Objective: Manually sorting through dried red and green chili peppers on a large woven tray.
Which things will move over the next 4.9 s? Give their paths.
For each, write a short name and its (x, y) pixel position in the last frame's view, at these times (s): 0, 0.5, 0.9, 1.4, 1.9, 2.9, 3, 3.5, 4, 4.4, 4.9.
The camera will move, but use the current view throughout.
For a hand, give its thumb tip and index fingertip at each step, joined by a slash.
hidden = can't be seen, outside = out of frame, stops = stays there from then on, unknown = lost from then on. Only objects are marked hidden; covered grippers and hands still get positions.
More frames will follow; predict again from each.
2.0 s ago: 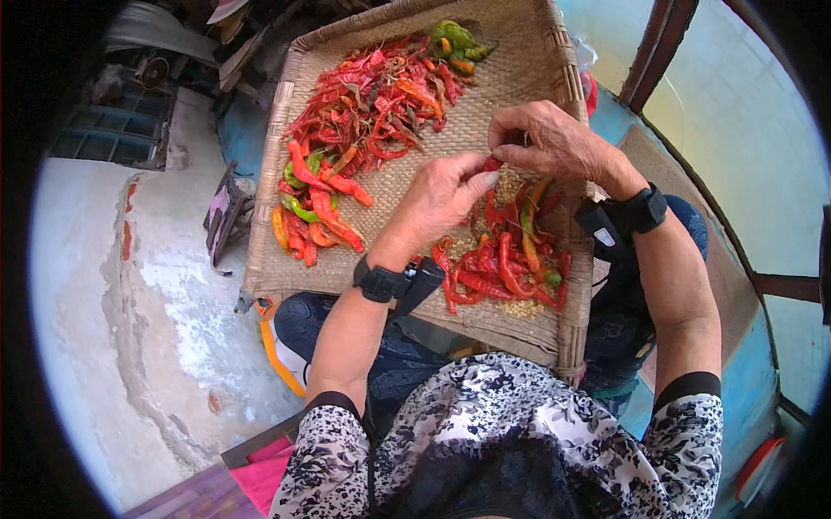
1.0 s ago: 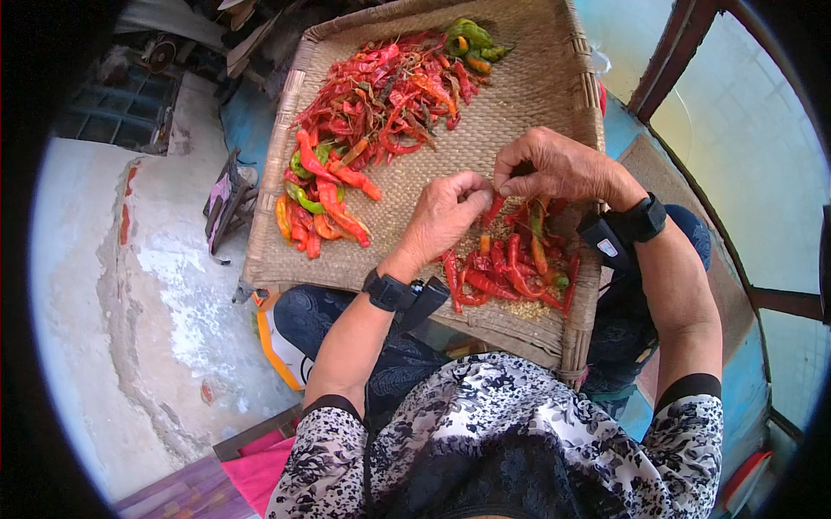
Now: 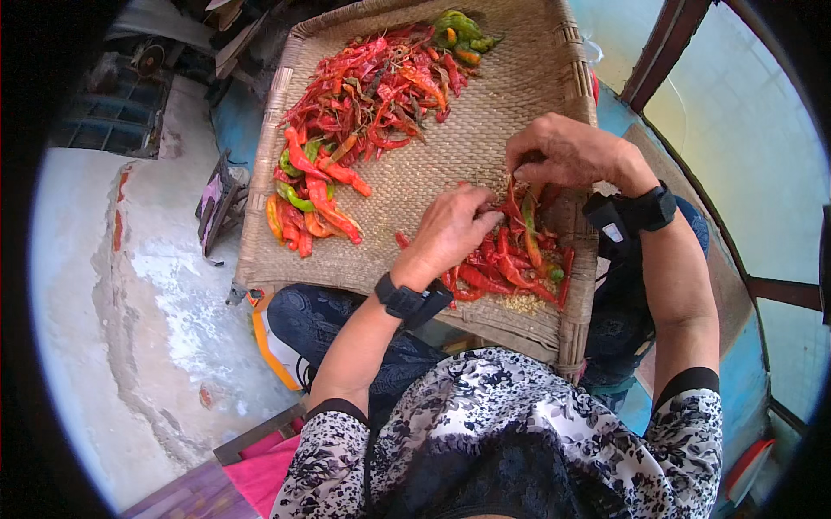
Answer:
green and orange chili pepper: (530, 231) (530, 231) (530, 231) (520, 229) (434, 154) (329, 60) stops
short orange chili pepper: hidden hidden hidden hidden hidden (503, 182) (507, 156) (489, 142) hidden hidden hidden
slender red chili pepper: hidden hidden hidden hidden hidden (528, 205) (508, 189) (499, 163) hidden hidden hidden
left hand: (494, 212)/(490, 197) (504, 211)/(511, 210) (316, 67)/(306, 62) (509, 212)/(505, 203) (421, 134)/(439, 143) (502, 208)/(497, 203) (477, 198)/(478, 196) (486, 152)/(481, 142) (386, 107)/(370, 90) (479, 188)/(473, 183) (356, 82)/(333, 71)
right hand: (521, 178)/(519, 167) (503, 184)/(504, 175) (540, 184)/(535, 171) (534, 189)/(524, 173) (511, 171)/(495, 159) (513, 162)/(511, 153) (516, 141)/(516, 131) (503, 134)/(506, 126) (522, 204)/(513, 194) (507, 190)/(506, 180) (500, 170)/(493, 154)

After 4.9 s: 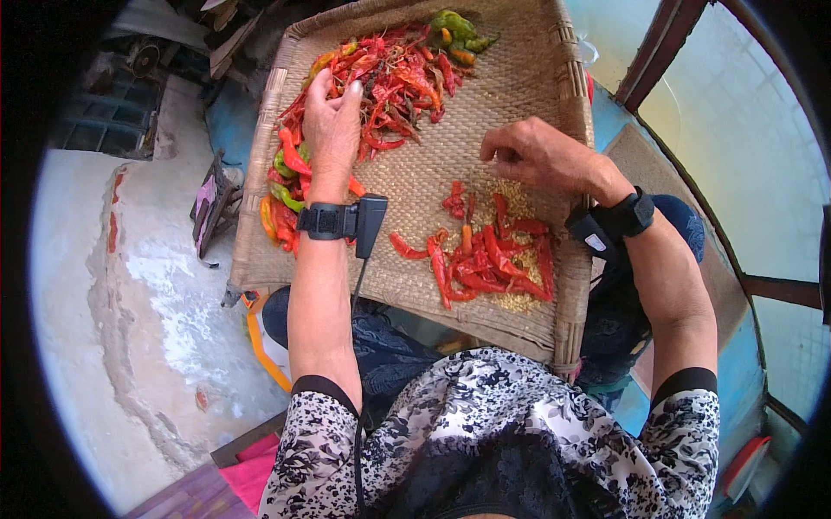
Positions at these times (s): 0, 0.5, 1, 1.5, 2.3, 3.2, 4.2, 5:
short red chili pepper: (500, 208) (497, 209) (482, 161) hidden hidden hidden hidden hidden
left hand: (352, 81)/(329, 70) (454, 209)/(446, 196) (389, 84)/(369, 68) (356, 72)/(344, 62) (495, 210)/(487, 206) (468, 297)/(456, 241) (492, 178)/(496, 181) (412, 118)/(410, 107)
right hand: (496, 169)/(488, 153) (509, 204)/(499, 198) (504, 154)/(511, 148) (508, 176)/(511, 160) (503, 203)/(500, 195) (514, 255)/(492, 242) (515, 201)/(472, 150) (526, 174)/(522, 169)

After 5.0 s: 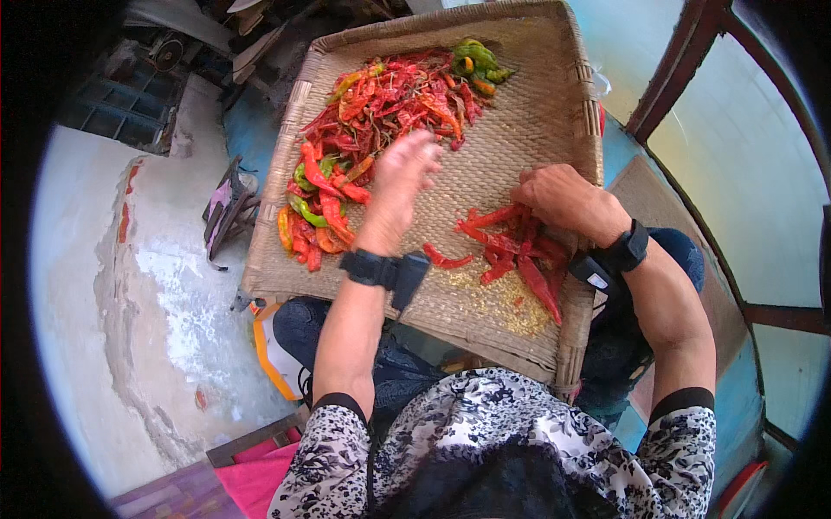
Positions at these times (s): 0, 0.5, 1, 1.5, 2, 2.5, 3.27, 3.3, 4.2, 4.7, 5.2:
long pointed red chili pepper: (493, 217) (485, 199) (487, 199) (471, 201) (487, 171) (487, 203) hidden hidden hidden hidden hidden
long curved red chili pepper: hidden hidden hidden (482, 255) (396, 132) (405, 186) stops
left hand: (432, 146)/(431, 135) (511, 232)/(503, 222) (352, 103)/(344, 99) (457, 256)/(462, 240) (361, 143)/(340, 116) (463, 213)/(462, 206) (498, 229)/(501, 208) (500, 228)/(503, 208) (504, 235)/(496, 224) (473, 223)/(472, 223) (482, 231)/(483, 212)
right hand: (535, 204)/(532, 199) (520, 204)/(522, 193) (513, 205)/(521, 197) (504, 205)/(506, 196) (519, 179)/(524, 176) (509, 195)/(510, 188) (523, 207)/(523, 201) (526, 205)/(526, 197) (534, 217)/(528, 209) (529, 214)/(532, 209) (526, 238)/(527, 227)

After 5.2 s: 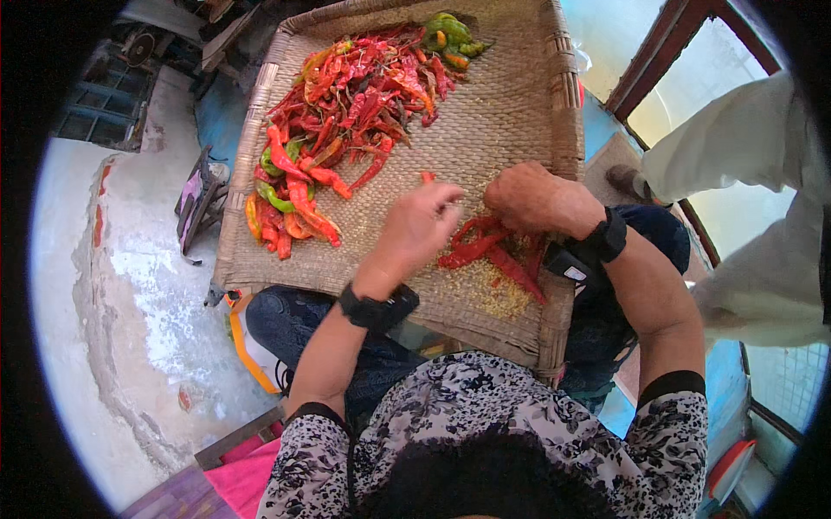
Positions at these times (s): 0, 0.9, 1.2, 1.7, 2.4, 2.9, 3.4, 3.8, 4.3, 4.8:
long red chili pepper: (475, 226) (461, 180) (463, 178) hidden hidden hidden hidden hidden hidden hidden
left hand: (457, 210)/(458, 189) (436, 196)/(427, 196) (435, 200)/(431, 193) (436, 220)/(444, 207) (444, 240)/(450, 232) (446, 252)/(448, 241) (453, 257)/(453, 247) stops
right hand: (504, 216)/(504, 205) (513, 190)/(504, 176) (510, 184)/(497, 170) (498, 198)/(484, 177) (475, 236)/(462, 224) (483, 255)/(471, 243) (475, 260)/(473, 246) (474, 255)/(469, 244) (472, 255)/(465, 235) (468, 259)/(460, 240)

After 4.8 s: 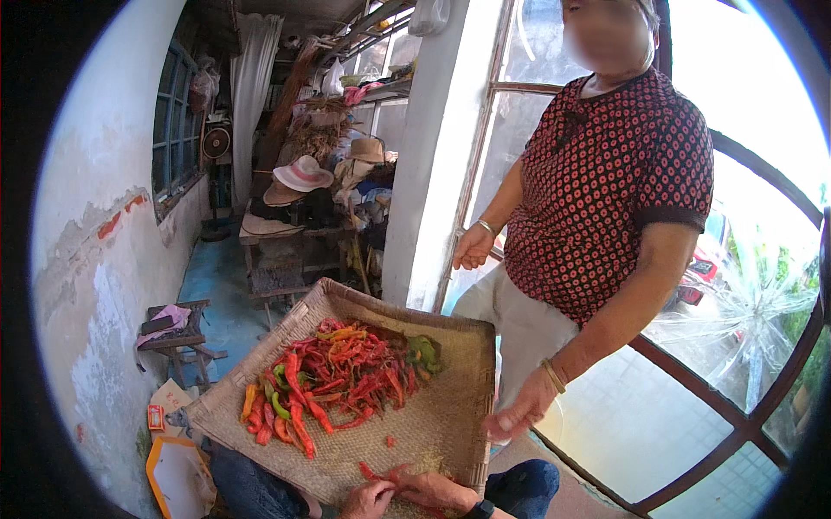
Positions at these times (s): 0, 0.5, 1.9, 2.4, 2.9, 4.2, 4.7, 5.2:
left hand: (392, 492)/(393, 485) (393, 492)/(393, 486) (381, 442)/(382, 429) (395, 468)/(386, 464) (364, 391)/(352, 370) (449, 484)/(450, 475) (414, 440)/(410, 441) (392, 499)/(394, 478)
right hand: (403, 497)/(398, 485) (403, 498)/(399, 491) (442, 449)/(440, 443) (441, 449)/(442, 444) (442, 450)/(442, 445) (447, 441)/(445, 435) (446, 454)/(444, 450) (430, 458)/(429, 454)

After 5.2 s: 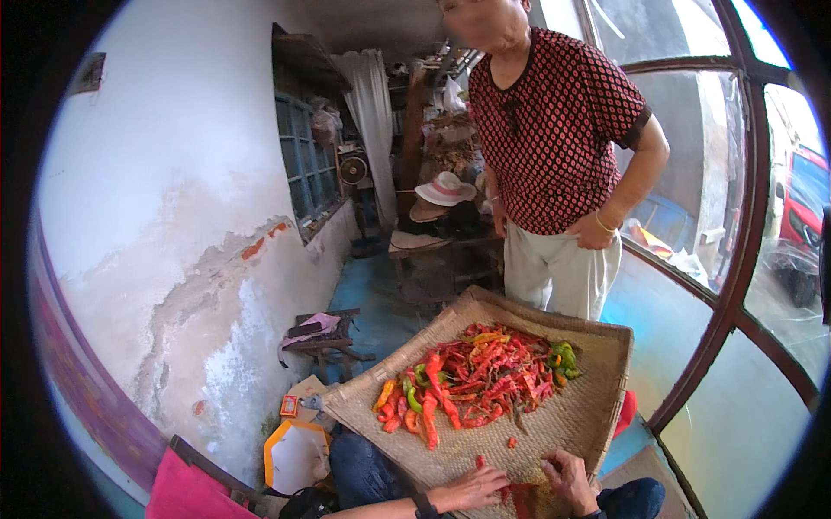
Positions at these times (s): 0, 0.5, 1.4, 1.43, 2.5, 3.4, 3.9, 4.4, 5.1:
thin red-orange chili pepper: hidden hidden hidden hidden hidden (519, 488) (516, 488) (533, 445) (554, 375)
left hand: (497, 501)/(507, 481) (508, 487)/(507, 483) (514, 488)/(513, 479) (514, 488)/(513, 479) (494, 409)/(488, 387) (504, 495)/(505, 487) (504, 492)/(501, 490) (506, 490)/(506, 484) (523, 416)/(529, 416)
right hand: (545, 464)/(546, 460) (528, 498)/(525, 483) (532, 502)/(529, 481) (532, 501)/(530, 480) (539, 468)/(539, 457) (543, 471)/(542, 465) (528, 492)/(523, 478) (529, 493)/(527, 488) (556, 391)/(551, 399)

